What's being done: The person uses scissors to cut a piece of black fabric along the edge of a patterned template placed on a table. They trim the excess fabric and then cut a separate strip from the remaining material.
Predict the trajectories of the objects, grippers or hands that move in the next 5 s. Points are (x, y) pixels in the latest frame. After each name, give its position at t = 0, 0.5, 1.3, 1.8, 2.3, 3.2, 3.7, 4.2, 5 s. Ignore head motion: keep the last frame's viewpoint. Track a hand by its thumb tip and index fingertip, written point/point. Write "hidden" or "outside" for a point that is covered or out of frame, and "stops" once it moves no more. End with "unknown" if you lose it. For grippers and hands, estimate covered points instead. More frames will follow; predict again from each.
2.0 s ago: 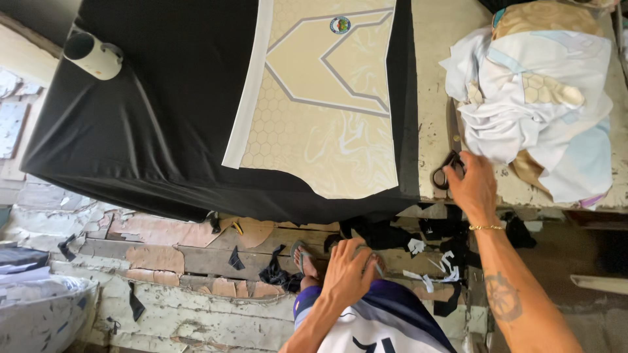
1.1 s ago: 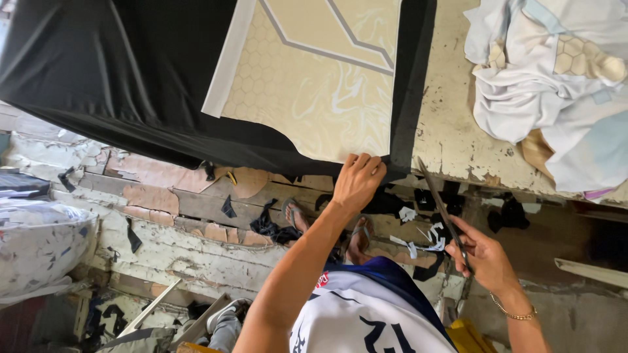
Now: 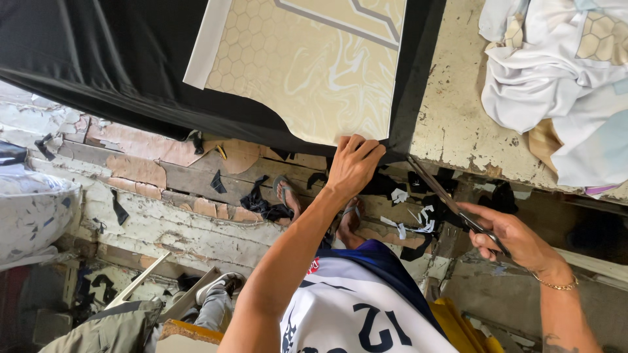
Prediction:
black-handled scissors: (456, 208) (448, 200) (455, 189) (442, 187) (396, 202) (380, 192) (383, 172) (383, 177) (387, 152)
large black fabric sheet: (123, 64) (132, 68) (128, 76) (129, 71) (133, 53) (141, 2) outside outside outside
right hand: (472, 236)/(458, 205) (455, 234)/(450, 193) (461, 216)/(449, 179) (451, 217)/(441, 182) (395, 233)/(398, 205) (366, 209)/(380, 192) (366, 192)/(382, 180) (366, 196)/(380, 186) (367, 174)/(385, 167)

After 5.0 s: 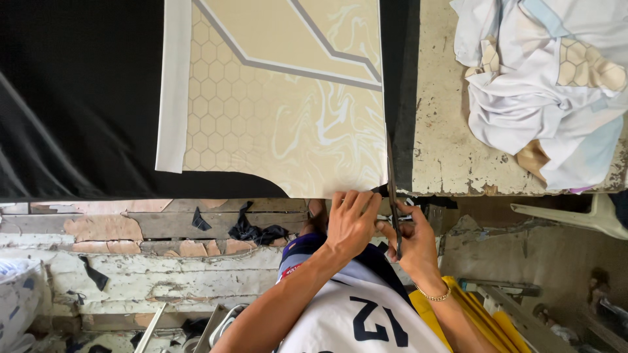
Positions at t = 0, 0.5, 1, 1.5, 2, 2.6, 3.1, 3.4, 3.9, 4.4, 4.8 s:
black-handled scissors: (392, 196) (391, 174) (391, 150) (392, 134) (390, 123) (385, 105) (386, 95) (384, 84) (383, 59) (381, 56) (377, 41)
large black fabric sheet: (98, 103) (89, 85) (72, 59) (60, 30) (62, 33) (53, 31) (55, 13) (57, 13) (61, 7) outside outside
left hand: (375, 207)/(378, 200) (365, 198)/(365, 196) (363, 202)/(363, 202) (372, 197)/(374, 191) (381, 199)/(379, 191) (381, 195)/(377, 190) (374, 184)/(378, 181) (373, 182)/(379, 183) (366, 176)/(383, 172) (379, 172)/(381, 160) (372, 176)/(375, 165)
right hand: (378, 225)/(392, 210) (374, 197)/(392, 183) (374, 172)/(392, 163) (379, 156)/(393, 145) (375, 149)/(387, 135) (372, 125)/(384, 118) (373, 112)/(384, 107) (368, 102)/(382, 99) (370, 80)/(380, 77) (365, 77)/(378, 75) (361, 62)/(374, 63)

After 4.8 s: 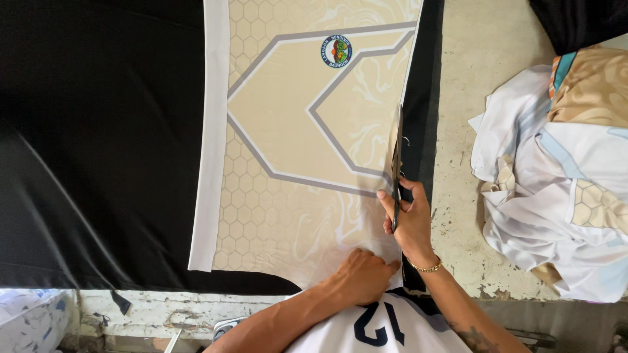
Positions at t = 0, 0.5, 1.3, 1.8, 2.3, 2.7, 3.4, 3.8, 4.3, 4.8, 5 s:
black-handled scissors: (396, 169) (397, 159) (397, 134) (400, 122) (401, 115) (406, 94) (405, 86) (407, 80) (412, 63) (415, 40) (416, 39)
left hand: (387, 284)/(390, 268) (375, 281)/(370, 265) (375, 278)/(368, 266) (378, 275)/(366, 269) (377, 275)/(364, 271) (378, 273)/(365, 271) (378, 272)/(363, 272) (379, 270)/(364, 272) (378, 270)/(361, 275) (380, 271)/(362, 274) (380, 271)/(365, 271)
right hand: (381, 191)/(393, 184) (380, 178)/(392, 173) (379, 151)/(394, 149) (384, 137)/(397, 136) (383, 130)/(396, 130) (390, 101)/(403, 106) (389, 91)/(403, 96) (392, 90)/(406, 95) (394, 73)/(409, 77) (399, 45)/(414, 54) (396, 54)/(415, 57)

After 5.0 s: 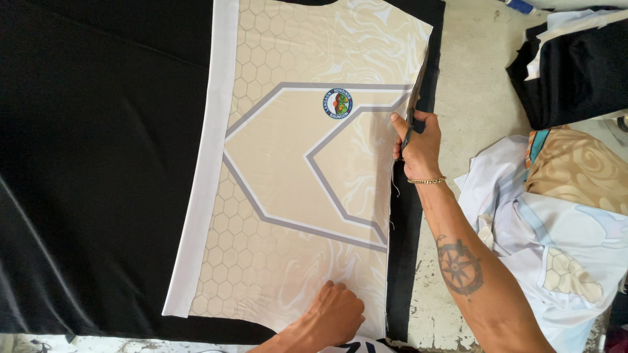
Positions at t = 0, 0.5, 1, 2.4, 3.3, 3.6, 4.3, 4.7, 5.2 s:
black-handled scissors: (413, 102) (416, 88) (415, 85) (429, 53) (436, 309) outside (442, 330) (462, 302) (449, 283)
large black fabric sheet: (118, 172) (118, 172) (118, 172) (118, 172) (118, 172) (118, 172) (118, 172) (118, 172) (290, 271)
narrow black fabric strip: hidden hidden hidden (407, 194) (420, 290) (433, 280) (430, 308) hidden hidden
left hand: (363, 318)/(348, 318) (362, 320)/(344, 320) (363, 318)/(344, 319) (361, 317)/(346, 317) (368, 334)/(368, 304) (396, 336)/(407, 316) outside outside outside
right hand: (394, 113)/(410, 117) (401, 92)/(412, 100) (399, 91)/(413, 97) (411, 60)/(425, 66) (417, 337)/(441, 314) outside outside/(444, 325) (497, 322)/(461, 295) (480, 303)/(449, 278)

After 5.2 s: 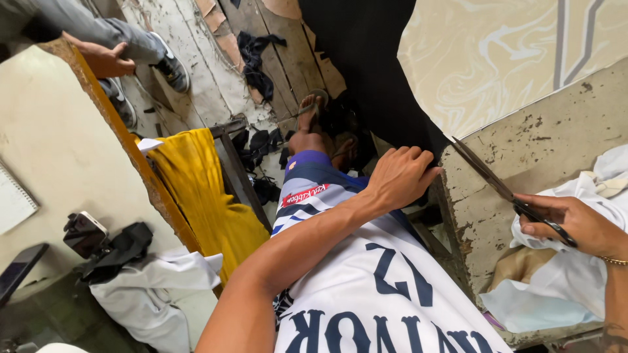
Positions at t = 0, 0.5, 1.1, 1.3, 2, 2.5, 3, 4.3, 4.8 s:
black-handled scissors: (512, 196) (501, 187) (496, 182) (493, 180) (478, 171) (496, 180) (495, 189) (464, 153) (457, 142)
large black fabric sheet: (368, 69) (370, 78) (372, 78) (369, 77) (363, 78) (363, 77) (362, 75) (355, 76) (353, 77)
left hand: (439, 170)/(424, 167) (434, 168)/(425, 171) (435, 166)/(424, 171) (435, 167)/(424, 174) (429, 153)/(418, 166) (423, 150)/(413, 162) (418, 152)/(406, 165) (425, 152)/(418, 162) (426, 152)/(420, 160)
right hand: (524, 229)/(511, 196) (514, 221)/(501, 191) (508, 213)/(496, 182) (505, 214)/(495, 181) (487, 201)/(478, 171) (508, 214)/(499, 184) (506, 223)/(495, 191) (474, 183)/(466, 157) (464, 180)/(464, 149)

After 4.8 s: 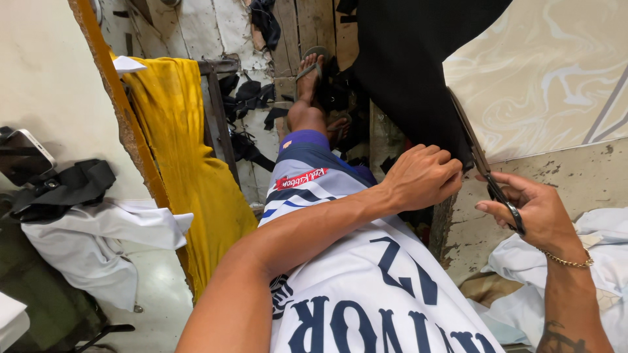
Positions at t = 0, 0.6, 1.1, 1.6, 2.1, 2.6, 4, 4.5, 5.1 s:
black-handled scissors: (483, 167) (478, 148) (477, 146) (474, 144) (469, 150) (417, 161) (397, 103) (391, 109) (410, 100)
large black fabric sheet: (407, 64) (401, 60) (399, 58) (395, 55) (410, 23) outside outside outside outside
left hand: (457, 171)/(446, 176) (456, 173)/(447, 176) (459, 173)/(447, 176) (455, 173)/(444, 176) (403, 118)/(392, 132) (408, 80)/(406, 80) (418, 82)/(417, 80) (418, 83)/(415, 77) (420, 76)/(416, 73)
right hand: (479, 207)/(486, 175) (477, 182)/(475, 157) (471, 184)/(476, 155) (470, 181)/(476, 153) (459, 182)/(468, 157) (402, 190)/(414, 168) (361, 119)/(358, 111) (347, 117)/(359, 116) (378, 117)/(375, 107)

